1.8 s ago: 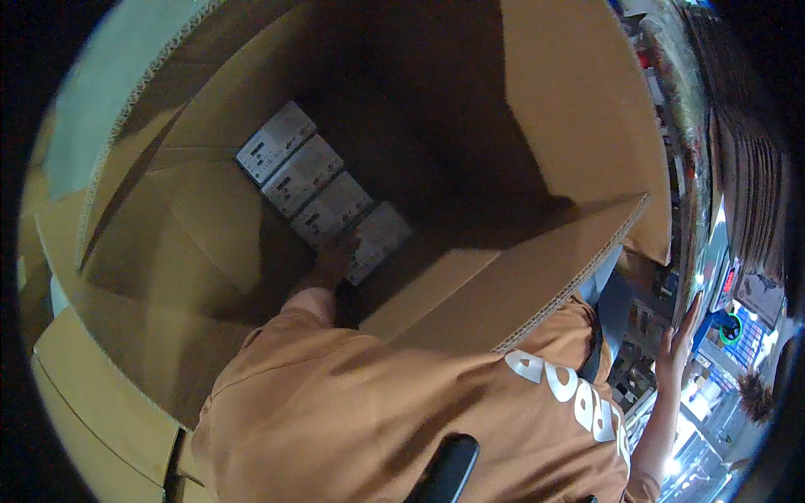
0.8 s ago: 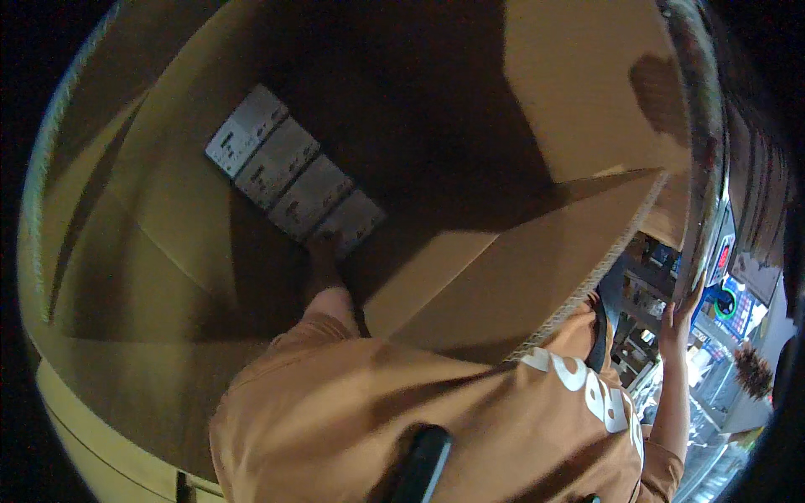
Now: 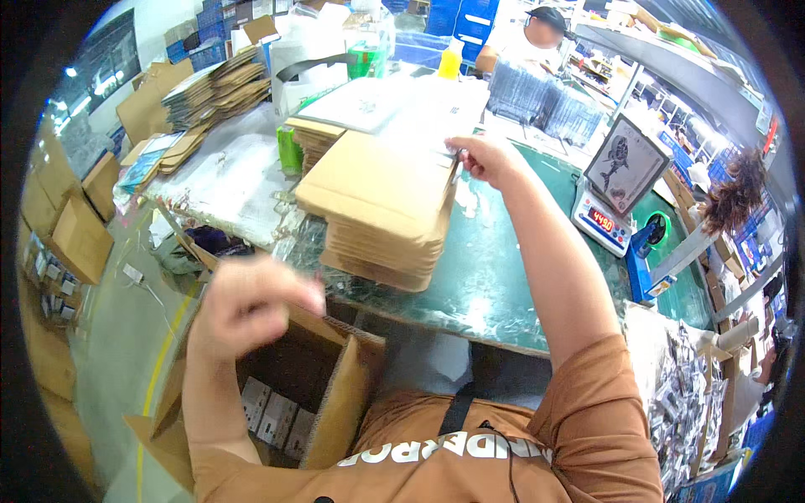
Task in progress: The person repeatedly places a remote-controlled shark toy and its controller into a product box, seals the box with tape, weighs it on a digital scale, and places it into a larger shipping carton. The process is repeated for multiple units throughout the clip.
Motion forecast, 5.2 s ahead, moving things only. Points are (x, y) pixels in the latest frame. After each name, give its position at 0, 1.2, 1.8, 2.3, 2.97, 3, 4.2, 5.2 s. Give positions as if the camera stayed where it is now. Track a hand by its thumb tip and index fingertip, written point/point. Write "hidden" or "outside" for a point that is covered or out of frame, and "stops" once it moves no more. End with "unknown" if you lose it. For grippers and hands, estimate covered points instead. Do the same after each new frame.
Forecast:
grey and white shark product box: (402, 158) (593, 283) (567, 269) (543, 261) (552, 297) (558, 293) (614, 258) (619, 260)
left hand: (289, 314)/(309, 303) (622, 207)/(625, 201) (642, 186)/(616, 181) (594, 204)/(577, 179) (587, 227)/(577, 247) (594, 219)/(585, 239) (613, 268)/(637, 211) (625, 254)/(650, 231)
right hand: (448, 136)/(453, 145) (628, 212)/(617, 213) (617, 211)/(600, 220) (605, 225)/(598, 241) (629, 287)/(609, 278) (635, 282)/(616, 270) (652, 294)/(652, 223) (665, 263)/(657, 275)

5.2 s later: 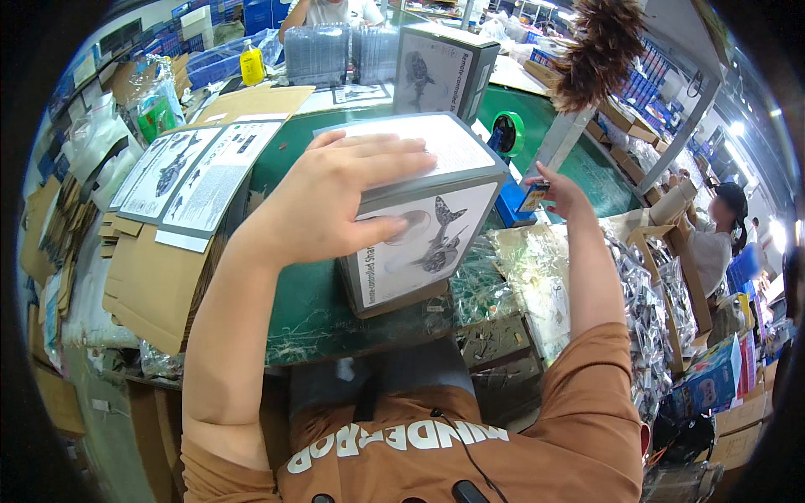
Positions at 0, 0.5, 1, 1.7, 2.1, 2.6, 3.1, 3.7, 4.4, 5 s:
grey and white shark product box: (415, 214) (424, 202) (409, 197) (389, 194) (371, 200) (368, 237) stops
large brown shipping carton: (176, 440) (176, 440) (176, 440) (176, 440) (176, 440) (176, 440) (211, 478) (213, 484) outside outside
left hand: (394, 215)/(427, 163) (402, 227)/(441, 170) (408, 233)/(448, 156) (359, 228)/(382, 157) (297, 262)/(275, 180) (280, 371)/(274, 340) (265, 502)/(245, 500) outside outside outside
right hand: (537, 165)/(533, 182) (560, 195)/(552, 201) (464, 185)/(482, 176) (457, 276)/(484, 260) (491, 240)/(491, 235) (521, 224)/(536, 211) (290, 435)/(271, 435) (198, 466)/(192, 460) (270, 445)/(265, 442) (259, 442)/(254, 434)

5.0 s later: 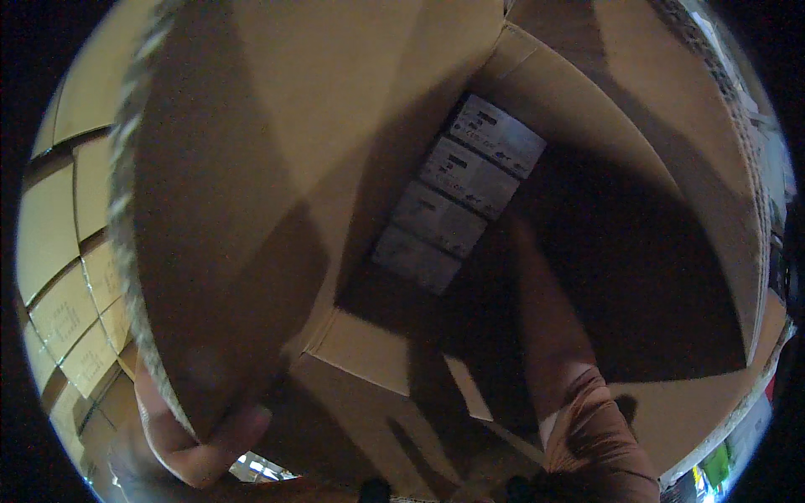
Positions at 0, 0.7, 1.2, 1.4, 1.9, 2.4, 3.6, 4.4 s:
large brown shipping carton: (434, 239) (456, 185) (564, 299) (553, 316) (609, 409) (588, 450) stops
left hand: (253, 417)/(256, 363) (226, 404)/(217, 337) (217, 333)/(230, 271) (227, 302)/(235, 240) outside/(476, 466) unknown
right hand: (490, 208)/(502, 195) (431, 267)/(438, 250) (459, 276)/(460, 255) (509, 306)/(505, 283) outside/(501, 475) outside outside outside

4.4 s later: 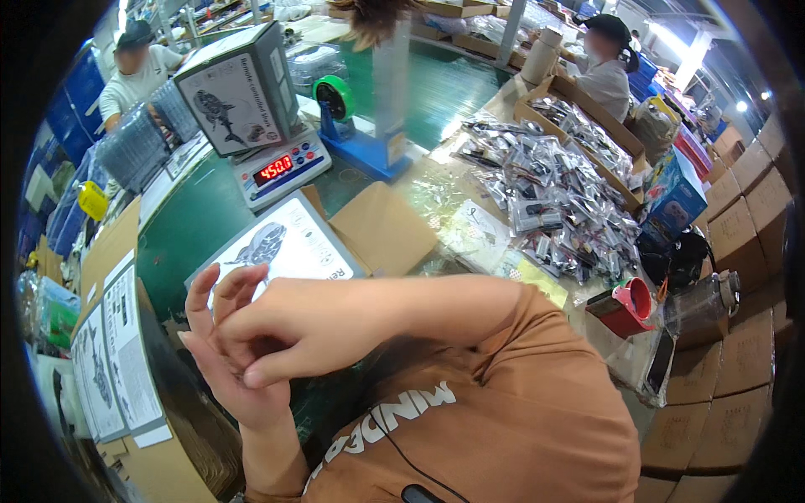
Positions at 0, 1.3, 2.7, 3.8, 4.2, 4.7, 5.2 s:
grey and white shark product box: (274, 264) (274, 264) (274, 264) (323, 269) (305, 274) (273, 366) (277, 268)
shark toy and controller in clear plastic tray: hidden hidden (404, 85) (515, 165) (399, 197) (221, 268) (302, 229)
small clear bag of accessories: hidden (453, 131) (502, 43) hidden hidden hidden hidden
left hand: (172, 336)/(202, 266) (226, 287)/(262, 249) (277, 290)/(276, 320) (259, 292)/(238, 266) (248, 298)/(216, 273) (175, 397)/(186, 385) (175, 298)/(162, 261)
right hand: (258, 398)/(263, 369) (454, 102)/(441, 91) (508, 32)/(513, 22) (563, 130)/(550, 140) (338, 201)/(344, 225) (289, 346)/(196, 277) (290, 164)/(258, 173)

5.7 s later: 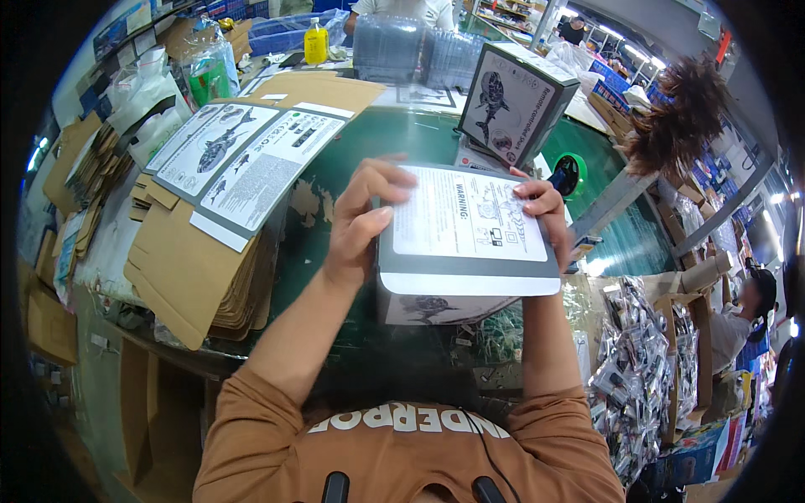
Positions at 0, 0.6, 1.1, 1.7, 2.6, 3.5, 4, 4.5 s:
grey and white shark product box: (463, 241) (460, 250) (492, 232) (488, 226) (478, 226) (511, 322) (521, 211) (516, 117)
grey and white shark product box: (516, 107) (516, 107) (516, 107) (516, 107) (516, 107) (515, 112) (482, 29) (70, 376)
left hand: (390, 222)/(408, 206) (424, 308)/(473, 211) (469, 282)/(519, 242) (465, 282)/(520, 228) (467, 287)/(511, 241) (463, 58)/(483, 53) outside unknown
right hand: (562, 220)/(530, 216) (500, 306)/(486, 181) (595, 215)/(586, 232) (617, 264)/(615, 245) (498, 277)/(528, 280) (556, 305)/(545, 295) (566, 249)/(577, 238) (546, 93)/(564, 87)

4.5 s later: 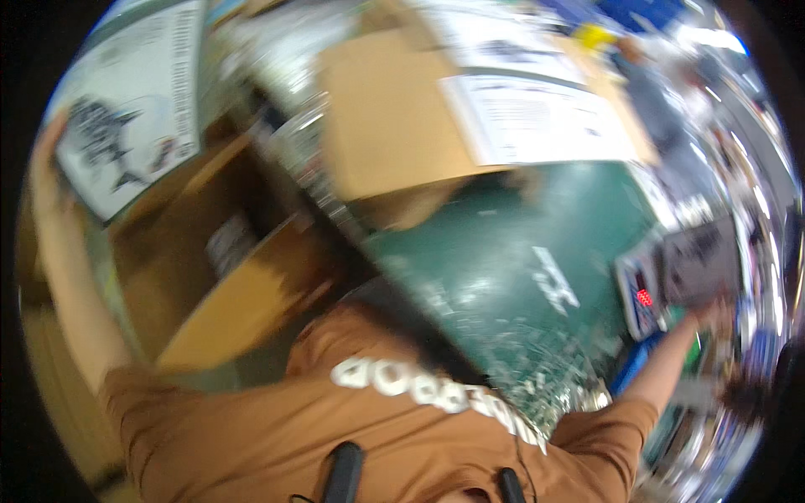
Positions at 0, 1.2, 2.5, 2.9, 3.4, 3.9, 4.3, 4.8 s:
grey and white shark product box: (698, 262) hidden hidden hidden (716, 256) stops
grey and white shark product box: (132, 107) (252, 191) (275, 200) (267, 205) hidden hidden hidden hidden
grey and white shark product box: (522, 88) (522, 88) (522, 88) (522, 88) (522, 88) (565, 112) (578, 282) (522, 327)
right hand: (725, 267)/(736, 275) (443, 304)/(474, 251) (476, 343)/(537, 302) (497, 393)/(554, 347) (437, 345)/(472, 297) (615, 209)/(613, 193) (633, 331)/(645, 324) (596, 358)/(599, 357)

